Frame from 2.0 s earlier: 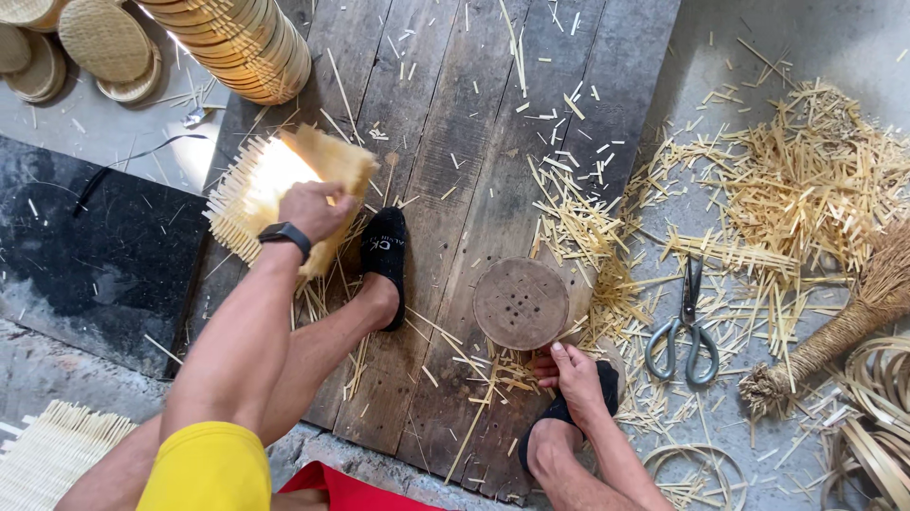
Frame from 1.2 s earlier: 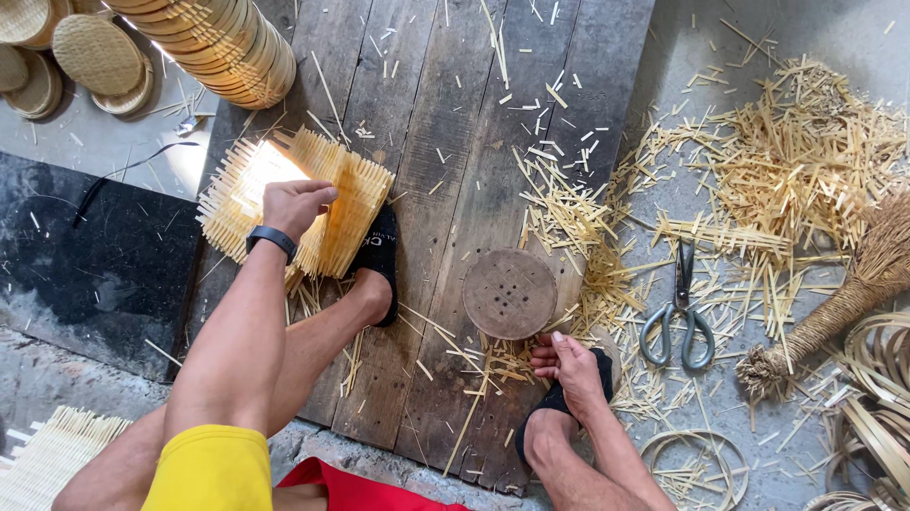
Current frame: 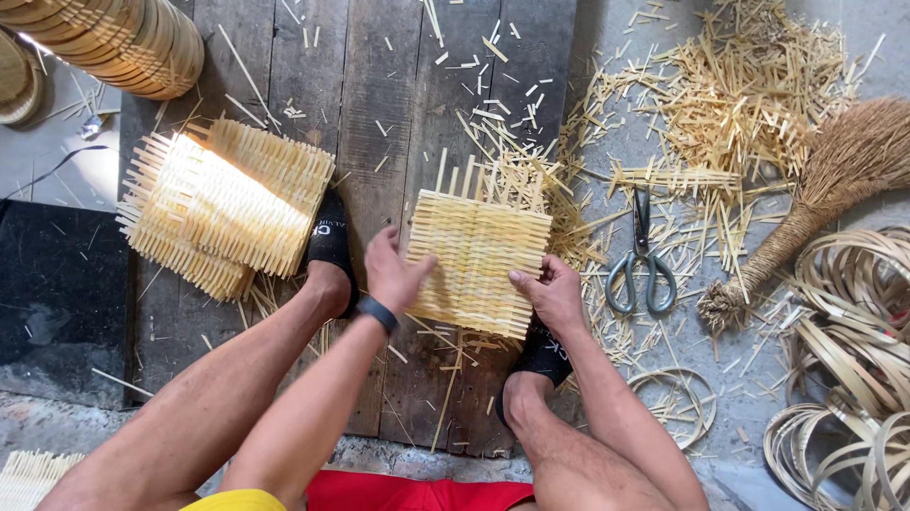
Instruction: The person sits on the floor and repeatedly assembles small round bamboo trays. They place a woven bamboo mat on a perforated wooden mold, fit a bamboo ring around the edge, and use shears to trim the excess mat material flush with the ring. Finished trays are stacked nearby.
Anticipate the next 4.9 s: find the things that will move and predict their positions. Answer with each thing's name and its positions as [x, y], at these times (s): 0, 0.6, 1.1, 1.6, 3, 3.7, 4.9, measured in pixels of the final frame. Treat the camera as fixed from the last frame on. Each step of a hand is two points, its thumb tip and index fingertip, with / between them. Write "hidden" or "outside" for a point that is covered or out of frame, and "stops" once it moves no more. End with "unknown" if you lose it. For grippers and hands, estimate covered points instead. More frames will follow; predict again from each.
woven bamboo mat (tray base): [476, 263] [475, 264] [455, 269] [449, 269] [463, 280] stops
bamboo ring: hidden hidden hidden [657, 422] [587, 411] [521, 292] [483, 248]
left hand: [429, 257]/[394, 232] [443, 272]/[431, 221] [447, 322]/[475, 285] [455, 328]/[470, 275] [520, 273]/[558, 310] [437, 191]/[486, 214] [420, 185]/[426, 211]
right hand: [511, 275]/[518, 263] [512, 275]/[522, 265] [595, 318]/[598, 316] [597, 423]/[627, 423] [571, 327]/[576, 302] [603, 243]/[573, 222] [580, 239]/[546, 267]

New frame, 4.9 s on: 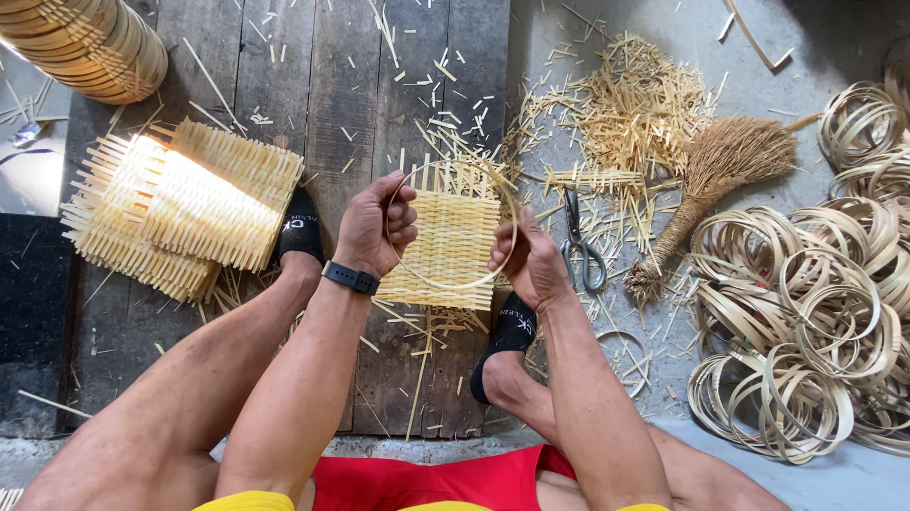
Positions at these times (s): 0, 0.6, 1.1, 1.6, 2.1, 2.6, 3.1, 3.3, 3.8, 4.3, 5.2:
woven bamboo mat (tray base): [444, 250] [444, 250] [444, 250] [444, 250] [444, 250] [449, 219] [439, 222] [442, 228] [441, 234] [439, 241] [462, 217]
bamboo ring: [451, 224] [439, 254] [435, 251] [438, 254] [439, 255] [445, 254] [443, 261] [443, 268] [435, 264] [435, 265] [433, 257]
left hand: [394, 173]/[402, 194] [394, 245]/[390, 241] [394, 247]/[389, 239] [397, 252]/[390, 243] [397, 250]/[390, 242] [441, 220]/[440, 214] [442, 217]/[436, 215] [440, 219]/[435, 223] [437, 210]/[428, 214] [399, 222]/[397, 235] [417, 290]/[408, 255]
right hand: [529, 211]/[504, 238] [482, 252]/[484, 246] [478, 246]/[482, 242] [480, 246]/[485, 242] [481, 250]/[486, 245] [418, 300]/[419, 245] [442, 232]/[447, 209] [444, 223]/[449, 235] [443, 201]/[447, 224] [418, 209]/[428, 215] [559, 282]/[585, 267]

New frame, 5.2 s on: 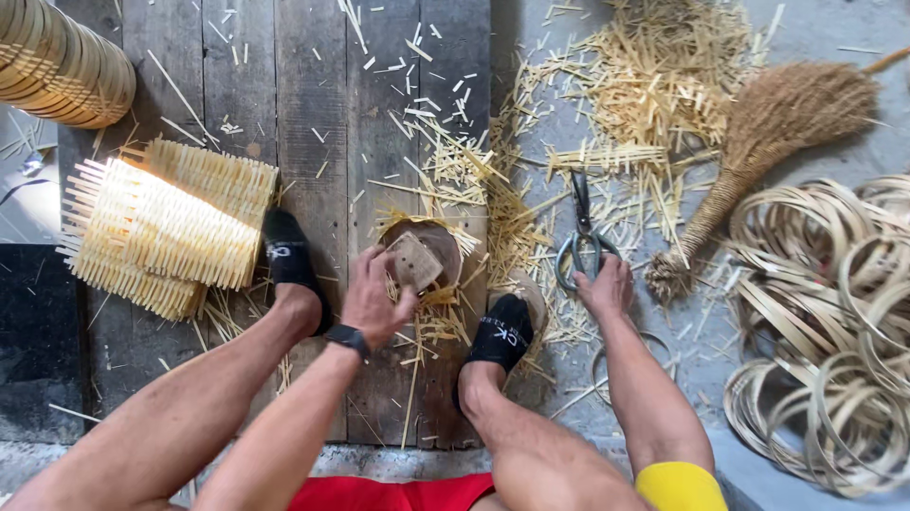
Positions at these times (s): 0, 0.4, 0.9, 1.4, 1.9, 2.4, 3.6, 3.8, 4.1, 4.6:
woven bamboo mat (tray base): [421, 227] [446, 218] [430, 225] [423, 230] [434, 231] [445, 226] [429, 230] [429, 233] [431, 227] [436, 226]
round perforated wooden mold: [421, 260] [439, 252] [441, 254] [445, 257] [445, 265] [450, 255] [444, 262] stops
bamboo ring: [421, 258] [437, 249] [437, 254] [440, 255] [440, 265] [447, 255] [441, 263] stops
metal shears: [584, 236] [580, 273] [509, 263] [507, 253] [509, 254] [504, 252] [520, 263] [506, 259] [529, 279] [522, 286]
left hand: [406, 294]/[392, 258] [452, 289]/[436, 227] [459, 280]/[415, 231] [449, 288]/[429, 229] [440, 291]/[443, 233] [464, 281]/[415, 223] [465, 287]/[415, 229] [462, 291]/[417, 223] [452, 295]/[447, 240] [467, 293]/[451, 240]
right hand: [574, 273]/[604, 255] [562, 299]/[574, 289] [518, 282]/[545, 270] [542, 262]/[548, 261] [538, 257]/[544, 256] [517, 271]/[543, 260] [527, 273]/[550, 262] [523, 269]/[533, 250] [539, 272]/[557, 272] [529, 274]/[543, 256]

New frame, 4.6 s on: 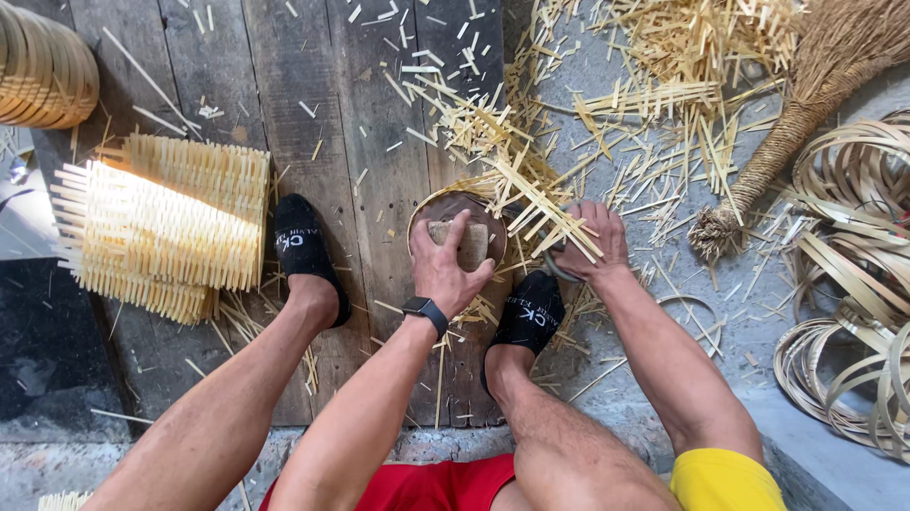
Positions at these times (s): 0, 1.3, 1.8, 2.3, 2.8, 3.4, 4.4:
round perforated wooden mold: [461, 238] [462, 244] [461, 241] [466, 257] [469, 252] [467, 247] [448, 241]
metal shears: [549, 253] [528, 224] [594, 223] [623, 193] stops
left hand: [490, 267]/[467, 210] [461, 288]/[490, 247] [470, 272]/[423, 198] [471, 205]/[466, 196] [455, 196]/[453, 189] [428, 230]/[420, 229] [421, 255]/[424, 256]
right hand: [556, 236]/[571, 216] [564, 226]/[576, 225] [596, 212]/[596, 204] [513, 251]/[522, 235] [506, 242]/[515, 237] [508, 247]/[512, 241] [614, 245]/[644, 217]

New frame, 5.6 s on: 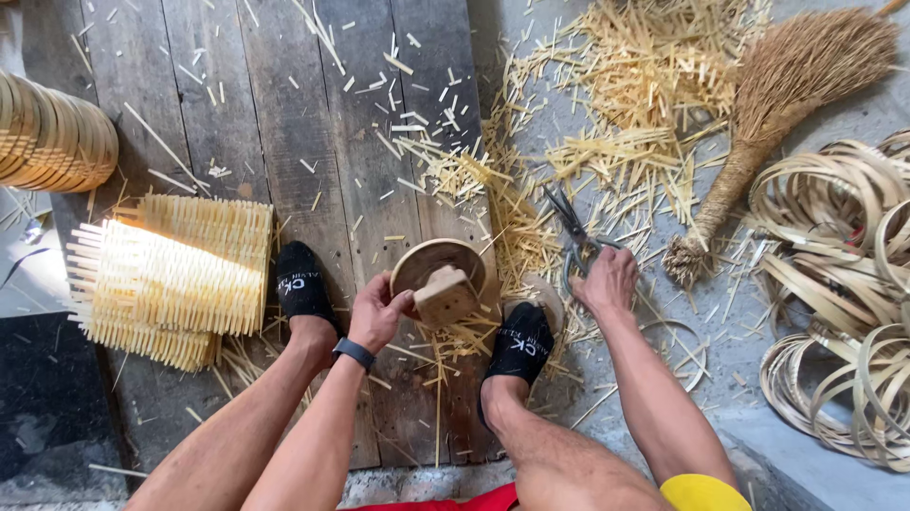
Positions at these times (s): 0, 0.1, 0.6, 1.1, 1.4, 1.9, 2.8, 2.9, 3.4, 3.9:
woven bamboo mat (tray base): [438, 248] [443, 260] [457, 284] [461, 257] [472, 253] [410, 258] outside stops
round perforated wooden mold: [442, 287] [448, 291] [454, 311] [475, 279] [474, 281] [503, 288] [483, 290] [486, 279] [323, 55] [310, 46]
bamboo ring: [438, 278] [445, 280] [457, 287] [461, 259] [472, 253] [410, 258] outside stops
tall stack of bamboo trays: [54, 135] [54, 135] [54, 135] [54, 135] [54, 135] [54, 135] [54, 135] [54, 135] outside outside
left hand: [410, 294]/[407, 278] [415, 299]/[413, 281] [432, 293]/[431, 275] [448, 281]/[441, 261] [455, 269]/[450, 253] [355, 243]/[366, 248] [158, 210]/[109, 196] [131, 204]/[44, 204] [113, 154]/[17, 145] outside
right hand: [568, 273]/[595, 245] [526, 283]/[537, 250] [492, 293]/[485, 280] [476, 302]/[478, 277] [461, 290]/[462, 282] [518, 296]/[505, 277] [486, 314]/[487, 239] [489, 296]/[482, 225] [322, 78]/[325, 13] [288, 63]/[312, 12]

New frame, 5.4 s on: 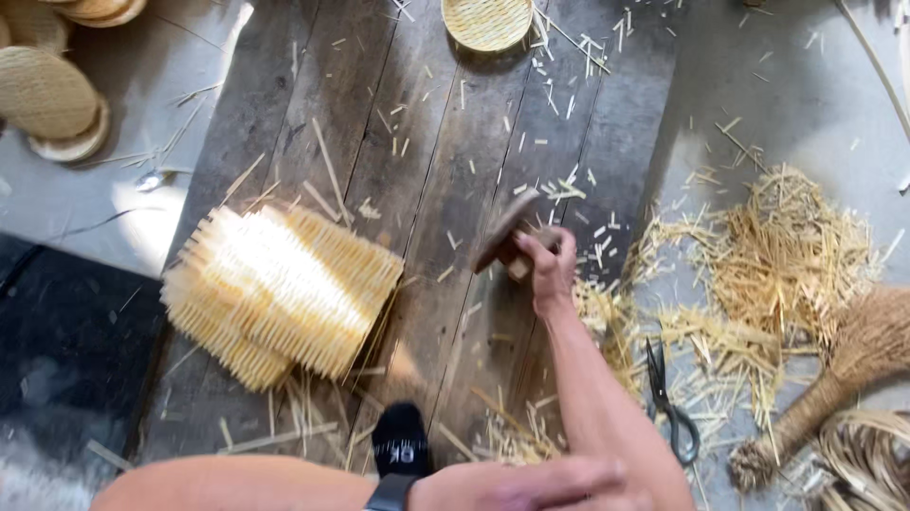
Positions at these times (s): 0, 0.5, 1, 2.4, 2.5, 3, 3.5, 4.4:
round perforated wooden mold: [509, 237] [563, 362] [515, 366] hidden hidden hidden hidden hidden
woven bamboo mat: [320, 291] [319, 274] [309, 244] [516, 379] [516, 378] [505, 380] [479, 378] outside
bamboo ring: outside outside outside outside outside outside outside [632, 509]
left hand: [577, 498]/[570, 497] [375, 331]/[342, 287] [275, 258]/[280, 247] [403, 364]/[357, 315] [450, 367]/[409, 324] [460, 371]/[447, 353] [434, 374]/[403, 343] outside/[682, 495]
right hand: [524, 235]/[545, 225] [621, 409]/[587, 394] [540, 387]/[533, 380] [549, 404]/[558, 387] [550, 399]/[554, 384] [542, 399]/[549, 392] [631, 467]/[639, 464] outside

